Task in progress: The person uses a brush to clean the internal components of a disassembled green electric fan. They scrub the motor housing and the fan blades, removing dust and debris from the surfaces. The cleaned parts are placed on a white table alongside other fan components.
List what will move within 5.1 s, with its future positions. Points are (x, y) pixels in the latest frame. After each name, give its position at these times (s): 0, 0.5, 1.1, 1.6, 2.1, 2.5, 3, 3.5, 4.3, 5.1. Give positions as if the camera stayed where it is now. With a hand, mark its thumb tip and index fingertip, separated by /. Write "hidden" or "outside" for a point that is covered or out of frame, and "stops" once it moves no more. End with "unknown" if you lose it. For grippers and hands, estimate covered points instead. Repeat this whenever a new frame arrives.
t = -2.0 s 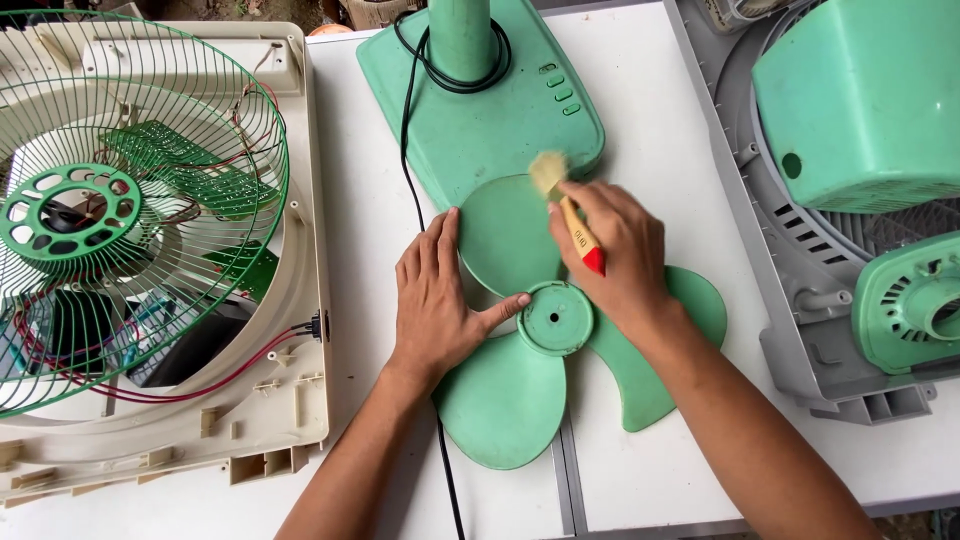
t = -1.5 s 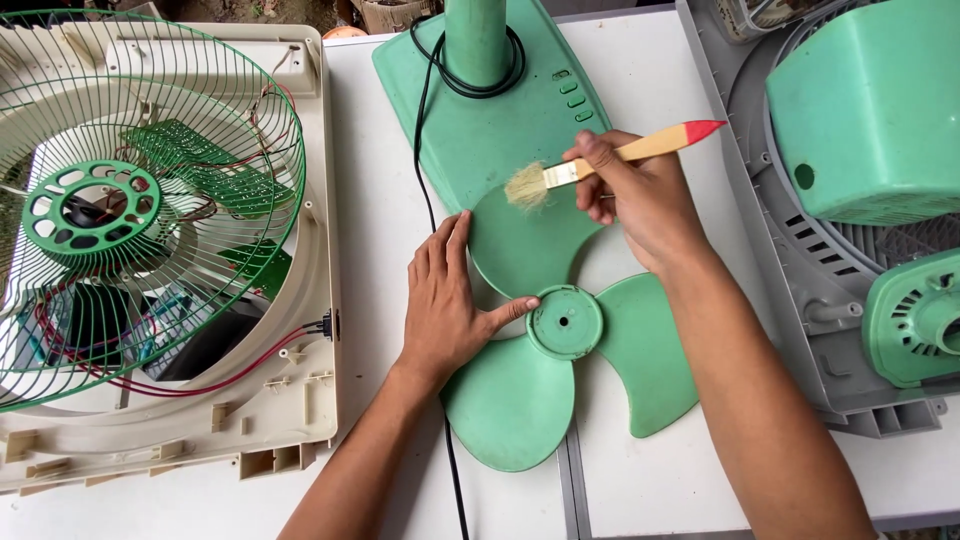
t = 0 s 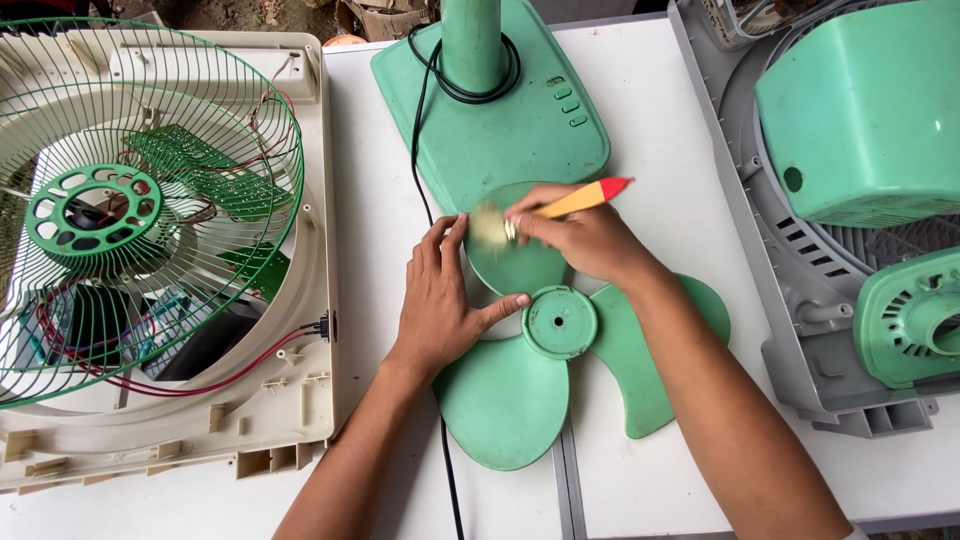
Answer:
wooden paintbrush with red tip: (552, 208) (555, 199) (548, 209) (554, 211) (557, 238) (545, 236) (564, 242) (568, 206) (577, 172) (621, 162)
left hand: (530, 301)/(464, 216) (527, 299)/(465, 213) (523, 297)/(463, 213) (521, 296)/(463, 211) stops
right hand: (518, 214)/(510, 214) (518, 216)/(513, 222) (516, 203)/(518, 235) (514, 189)/(533, 213) (529, 239)/(523, 238) (520, 237)/(522, 223) (553, 227)/(542, 216) (552, 201)/(550, 194) (556, 180)/(544, 182) (602, 169)/(597, 181)

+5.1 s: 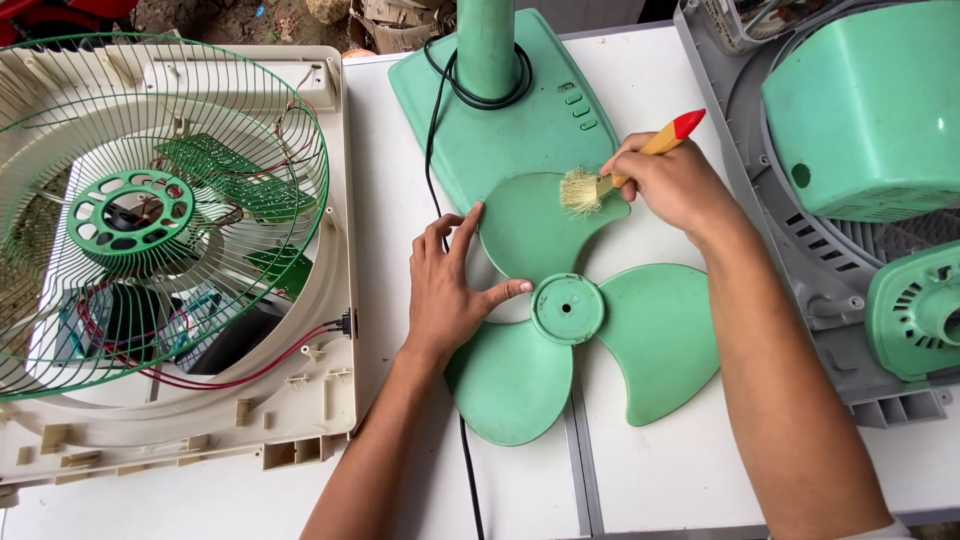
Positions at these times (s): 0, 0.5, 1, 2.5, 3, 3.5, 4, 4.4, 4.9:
wooden paintbrush with red tip: (630, 164) (628, 170) (657, 172) (569, 210) (565, 197) (550, 232) (575, 188) (579, 194) (552, 227)
right hand: (611, 170)/(606, 183) (613, 181)/(609, 193) (650, 174)/(637, 186) (541, 198)/(541, 225) (531, 199)/(523, 198) (523, 234)/(513, 232) (543, 191)/(536, 197) (552, 189)/(548, 201) (531, 227)/(523, 228)

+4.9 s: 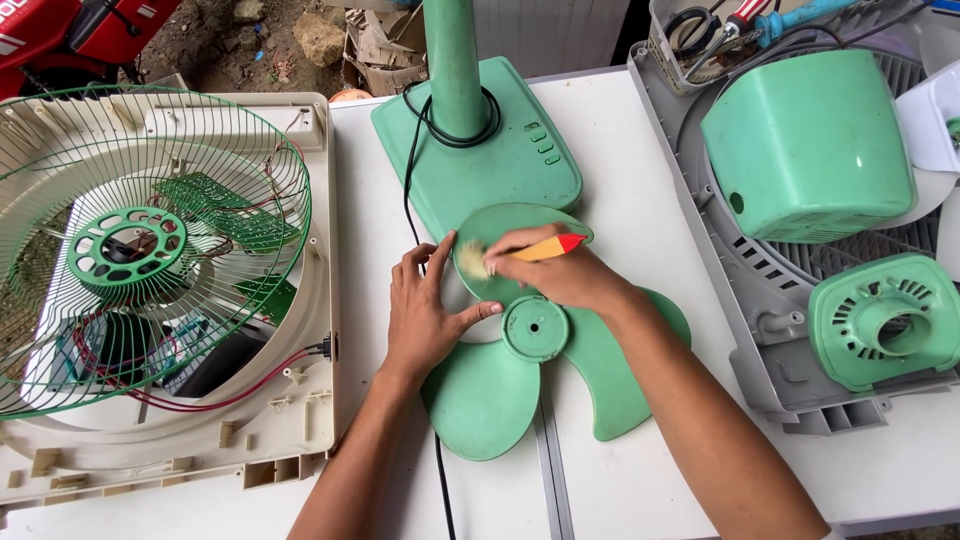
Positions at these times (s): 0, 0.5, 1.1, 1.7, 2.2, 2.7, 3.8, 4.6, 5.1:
wooden paintbrush with red tip: (522, 252) (524, 243) (516, 252) (565, 254) (588, 214) (531, 263) (570, 225) (667, 193) (613, 243)
green three-blade fan propeller: (534, 327) (535, 328) (535, 326) (534, 324) (528, 321) (528, 319) (535, 315) (474, 285) (497, 299)
left hand: (504, 308)/(451, 233) (504, 309)/(452, 234) (505, 307)/(450, 235) (502, 305)/(450, 231) (496, 299)/(447, 230) (490, 302)/(446, 231) (491, 253)/(463, 230) (438, 198)/(438, 176) (485, 206)/(485, 191)
right hand: (502, 252)/(494, 253) (503, 252)/(495, 246) (493, 256)/(484, 249) (546, 268)/(545, 275) (557, 233)/(554, 231) (508, 272)/(504, 276) (547, 220)/(532, 201) (631, 185)/(624, 177) (575, 275)/(585, 222)

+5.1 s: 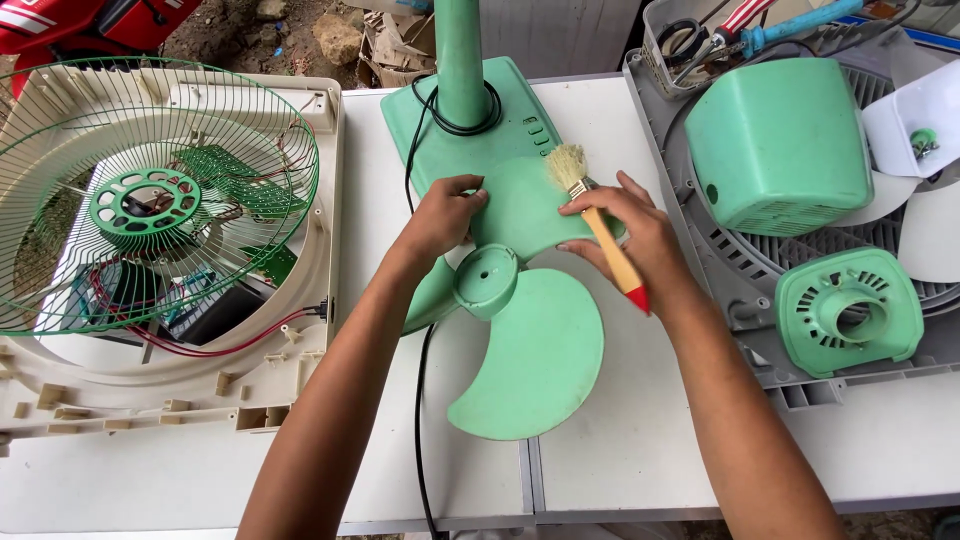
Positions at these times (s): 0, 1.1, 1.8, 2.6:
wooden paintbrush with red tip: (595, 225) (608, 206) (556, 276) (548, 253)
green three-blade fan propeller: (487, 278) (463, 235) (472, 227) (469, 227)
left hand: (481, 192)/(483, 180) (505, 276)/(497, 210) (495, 258)/(502, 211) (490, 252)/(498, 213)
right hand: (559, 255)/(570, 204) (572, 189)/(590, 184) (546, 262)/(539, 244) (534, 243)/(529, 230)

